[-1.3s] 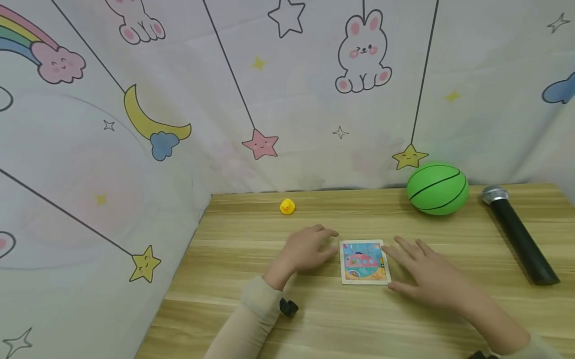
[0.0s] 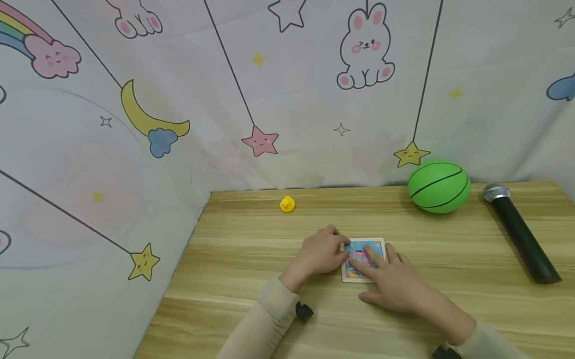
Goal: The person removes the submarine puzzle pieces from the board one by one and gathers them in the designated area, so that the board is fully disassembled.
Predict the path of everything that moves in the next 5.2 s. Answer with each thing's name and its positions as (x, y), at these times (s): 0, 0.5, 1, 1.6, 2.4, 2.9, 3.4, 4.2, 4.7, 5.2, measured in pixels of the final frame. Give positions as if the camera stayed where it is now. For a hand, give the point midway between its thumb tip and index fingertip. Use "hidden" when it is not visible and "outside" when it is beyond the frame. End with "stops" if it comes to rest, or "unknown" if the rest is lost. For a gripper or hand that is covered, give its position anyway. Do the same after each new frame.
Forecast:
blue and purple corner puzzle piece: (350, 246) (349, 246) (348, 245) (352, 245) (301, 239) (292, 242) stops
left hand: (343, 247) (344, 247) (344, 246) (344, 241) (296, 233) (286, 236) (286, 233) (333, 237) (349, 247) (350, 248)

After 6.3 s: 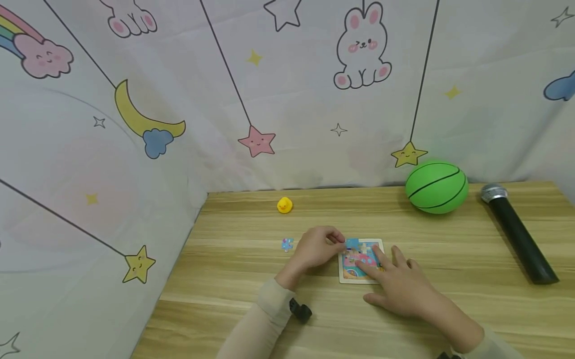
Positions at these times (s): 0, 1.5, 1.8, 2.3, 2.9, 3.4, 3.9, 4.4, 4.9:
blue edge puzzle piece with dark spot: (352, 243) (308, 242) stops
light blue corner puzzle piece: (373, 247) (373, 247) (373, 247) (373, 247) (373, 247) (373, 247) (374, 248) (372, 245) (344, 241)
left hand: (339, 243) (295, 240) (299, 239) (323, 241) (357, 250) (362, 252) (364, 250) (361, 246) (333, 239)
right hand: (354, 276) (353, 276) (354, 275) (359, 287) (361, 294) stops

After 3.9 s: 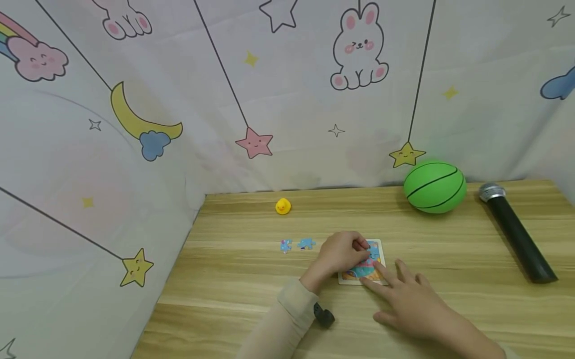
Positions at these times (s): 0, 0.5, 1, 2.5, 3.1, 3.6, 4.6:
light blue corner puzzle piece: (373, 248) (371, 246) (342, 242) hidden hidden hidden (321, 243)
pink and blue edge puzzle piece: (348, 261) (348, 261) (348, 261) (348, 261) (348, 261) (348, 260) (310, 260)
left hand: (362, 251) (360, 247) (332, 240) (325, 249) (337, 257) (337, 257) (299, 253)
right hand: (360, 296) (360, 295) (360, 296) (359, 294) (346, 289) stops

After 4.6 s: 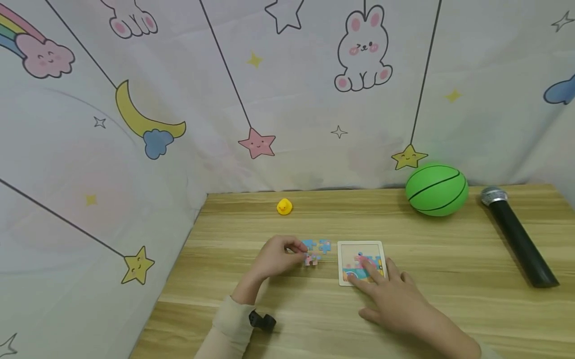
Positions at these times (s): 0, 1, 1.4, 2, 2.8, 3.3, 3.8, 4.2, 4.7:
pink and blue edge puzzle piece: (311, 260) (285, 265) stops
pink submarine center puzzle piece: (360, 261) (360, 261) (360, 261) (360, 261) (360, 261) (363, 260) (364, 261) (362, 258) (333, 257)
left hand: (301, 253) (277, 255) (296, 250) (339, 255) (351, 260) (352, 260) (354, 256) (351, 253) (324, 253)

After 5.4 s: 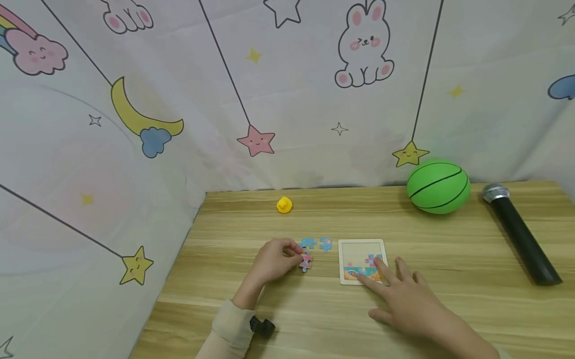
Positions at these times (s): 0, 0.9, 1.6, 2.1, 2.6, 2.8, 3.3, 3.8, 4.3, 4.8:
blue, pink and yellow edge puzzle piece: (374, 260) (374, 260) (374, 260) (374, 260) (376, 261) (376, 260) (376, 261) (365, 255) (333, 256) (325, 262)
left hand: (298, 255) (315, 252) (351, 254) (361, 256) (363, 258) (363, 257) (365, 257) (354, 251) (324, 250) (316, 255)

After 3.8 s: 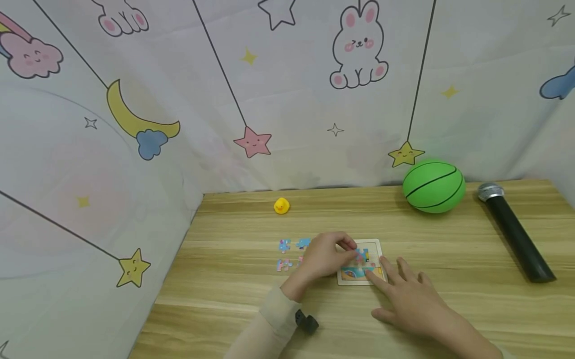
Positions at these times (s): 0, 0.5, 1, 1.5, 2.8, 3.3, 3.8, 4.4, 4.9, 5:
blue, pink and yellow edge puzzle piece: (361, 255) (330, 256) (322, 262) stops
orange and blue corner puzzle piece: (349, 274) (349, 274) (349, 274) (349, 274) (349, 274) (350, 273) (350, 273) (318, 270) (283, 278) (280, 281)
left hand: (351, 251) (321, 251) (313, 256) (316, 254) (341, 270) (340, 270) (340, 264) (310, 261) (277, 268) (275, 271)

